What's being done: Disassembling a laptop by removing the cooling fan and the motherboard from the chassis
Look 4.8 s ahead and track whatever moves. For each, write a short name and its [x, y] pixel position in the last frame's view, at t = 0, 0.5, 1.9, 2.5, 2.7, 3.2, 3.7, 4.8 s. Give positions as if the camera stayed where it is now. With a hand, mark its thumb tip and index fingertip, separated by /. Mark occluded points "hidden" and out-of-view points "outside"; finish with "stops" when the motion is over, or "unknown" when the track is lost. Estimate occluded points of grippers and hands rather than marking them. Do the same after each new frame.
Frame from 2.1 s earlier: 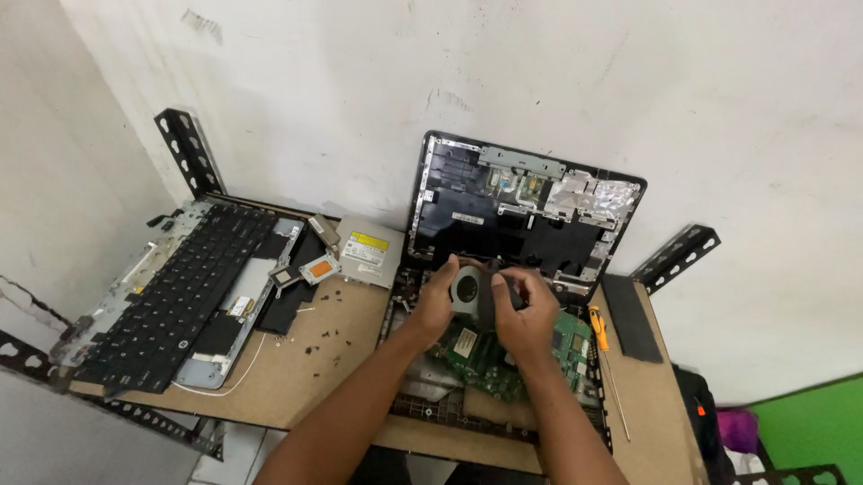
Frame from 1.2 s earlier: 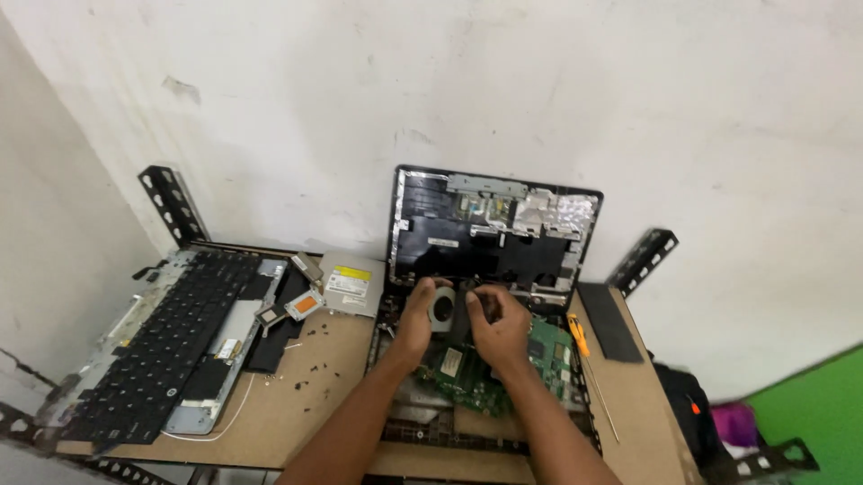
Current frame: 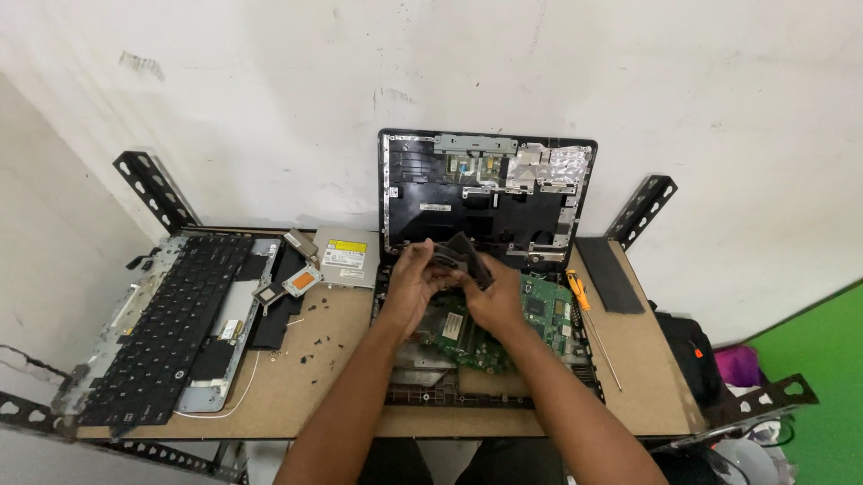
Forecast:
black foam pad: [471, 259] [485, 254] [482, 263] [452, 273] [464, 265] [471, 268] [450, 288] [459, 283]
left hand: [429, 243]/[436, 248] [428, 244]/[435, 260] [421, 240]/[433, 236] [424, 245]/[429, 233] [427, 246]/[435, 230] [422, 244]/[438, 229] [422, 243]/[432, 229] [423, 246]/[428, 232]
right hand: [462, 270]/[457, 265] [462, 264]/[474, 268] [478, 262]/[474, 243] [454, 276]/[446, 279] [471, 269]/[467, 269] [479, 266]/[469, 264] [451, 282]/[435, 279] [464, 276]/[451, 273]

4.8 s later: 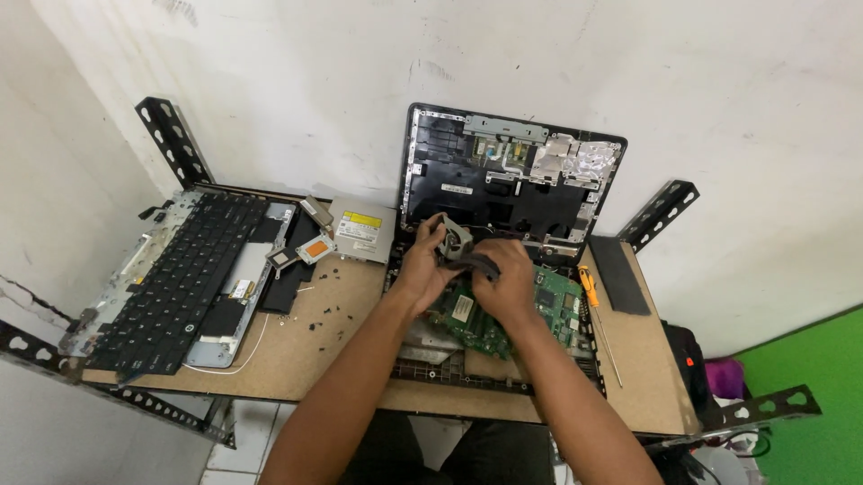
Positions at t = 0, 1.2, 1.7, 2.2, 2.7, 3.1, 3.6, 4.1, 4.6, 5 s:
black foam pad: [476, 265] [467, 271] [468, 266] [473, 260] [484, 250] [478, 252] [472, 256] [479, 255] [488, 247] [496, 240]
left hand: [443, 225]/[448, 212] [444, 224]/[448, 210] [451, 224]/[454, 214] [455, 225]/[455, 217] [453, 228]/[464, 223] [457, 226]/[461, 216] [451, 230]/[459, 229] [455, 227]/[463, 229] [457, 228]/[466, 219] [476, 245]/[456, 213]
right hand: [481, 259]/[469, 255] [466, 266]/[455, 260] [465, 262]/[459, 251] [475, 258]/[463, 258] [483, 249]/[474, 236] [480, 249]/[467, 230] [475, 253]/[460, 233] [485, 250]/[470, 231] [490, 246]/[480, 225] [487, 250]/[487, 237]

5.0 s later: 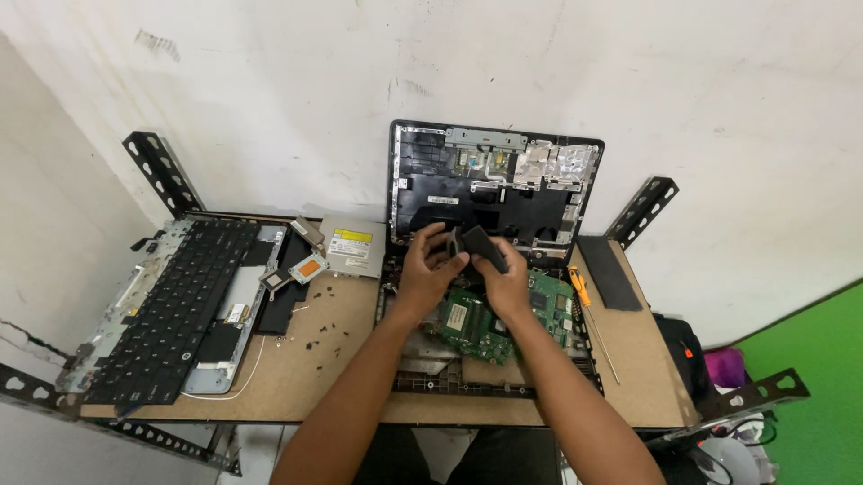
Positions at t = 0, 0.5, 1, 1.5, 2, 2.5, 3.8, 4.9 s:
black foam pad: [484, 248] [486, 249] [497, 249] [489, 252] [501, 248] [490, 252] [465, 263] [479, 254]
left hand: [464, 254]/[443, 224] [468, 257]/[435, 214] [458, 259]/[422, 214] [459, 261]/[427, 219] [458, 260]/[444, 219] [455, 263]/[444, 227] [439, 243]/[442, 234] [430, 242]/[430, 233]
right hand: [476, 257]/[475, 245] [466, 256]/[472, 244] [491, 248]/[495, 244] [467, 255]/[476, 253] [483, 247]/[491, 248] [490, 245]/[484, 230] [466, 259]/[456, 244] [481, 255]/[473, 229]

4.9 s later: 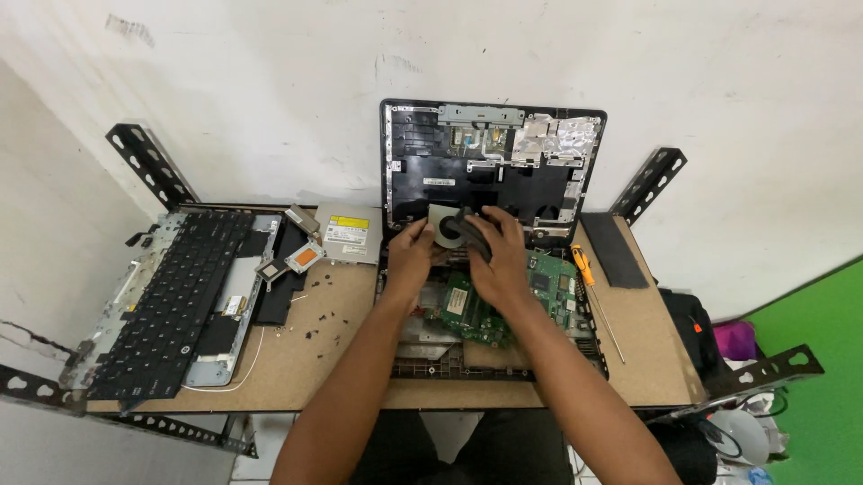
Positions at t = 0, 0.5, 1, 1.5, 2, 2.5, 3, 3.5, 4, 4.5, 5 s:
black foam pad: [475, 237] [456, 255] [489, 233] [478, 236] [459, 251] [475, 240] [471, 251] [482, 237] [476, 244] [472, 240] [497, 229]
left hand: [425, 227]/[425, 217] [429, 226]/[430, 213] [423, 225]/[426, 214] [423, 225]/[427, 213] [437, 226]/[443, 214] [436, 229]/[444, 213] [438, 233]/[447, 215] [436, 232]/[442, 214] [443, 237]/[455, 215] [430, 231]/[435, 212] [431, 230]/[436, 213]
right hand: [477, 238]/[468, 211] [458, 250]/[445, 236] [492, 232]/[486, 214] [480, 236]/[473, 214] [462, 247]/[451, 230] [472, 245]/[466, 233] [468, 250]/[456, 239] [481, 242]/[476, 229] [465, 239]/[467, 240] [464, 238]/[467, 245] [484, 228]/[486, 226]

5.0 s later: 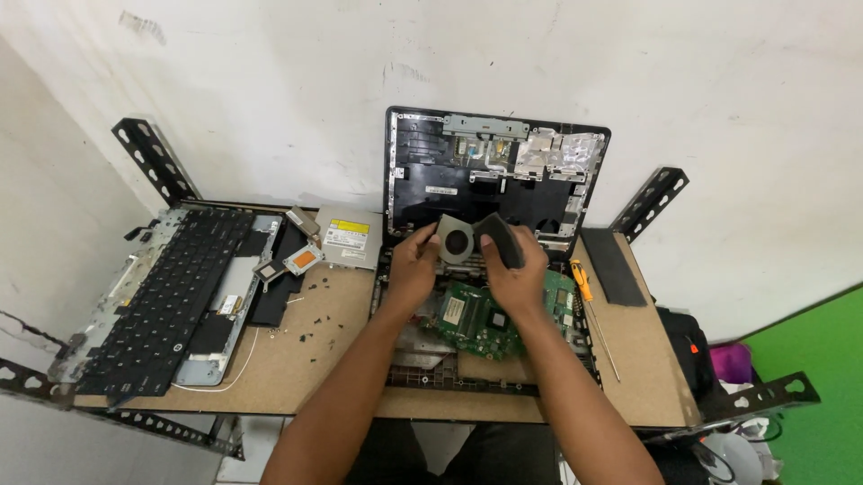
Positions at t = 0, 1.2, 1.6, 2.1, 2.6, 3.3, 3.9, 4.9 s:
silver laptop cooling fan: [454, 240] [457, 241] [463, 243] [473, 250] [482, 255] [488, 257] [479, 253] [487, 247]
black foam pad: [499, 240] [506, 243] [503, 242] [504, 252] [508, 254] [509, 252] [462, 232] [449, 230]
left hand: [433, 237]/[439, 221] [437, 237]/[440, 224] [451, 246]/[451, 236] [464, 249]/[461, 236] [468, 252]/[469, 229] [469, 253]/[472, 231] [461, 250]/[456, 236] [431, 228]/[429, 211]
right hand: [486, 238]/[488, 237] [500, 242]/[501, 226] [501, 239]/[506, 212] [473, 259]/[479, 228] [471, 273]/[479, 233] [476, 263]/[487, 241] [470, 259]/[490, 229] [482, 252]/[492, 233]

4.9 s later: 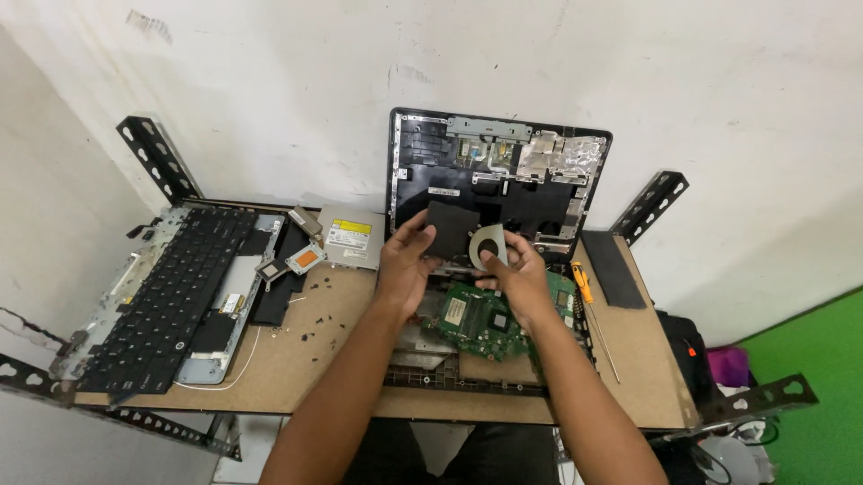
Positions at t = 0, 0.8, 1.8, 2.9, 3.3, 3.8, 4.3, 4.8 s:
silver laptop cooling fan: [488, 248] [482, 258] [475, 259] [479, 261] [493, 256] [484, 263] [491, 256] [480, 278]
black foam pad: [450, 230] [459, 251] [451, 250] [460, 255] [451, 256] [460, 260] [447, 248] [461, 261]
left hand: [433, 229]/[431, 212] [463, 252]/[458, 234] [456, 245]/[458, 235] [465, 260]/[472, 244] [458, 248]/[464, 247] [470, 255]/[480, 248] [446, 239]/[453, 232] [471, 267]/[475, 257]
right hand: [483, 252]/[494, 234] [475, 268]/[483, 234] [480, 262]/[480, 236] [488, 260]/[497, 237] [506, 251]/[515, 233] [493, 257]/[503, 239] [502, 251]/[513, 232] [482, 264]/[493, 243]

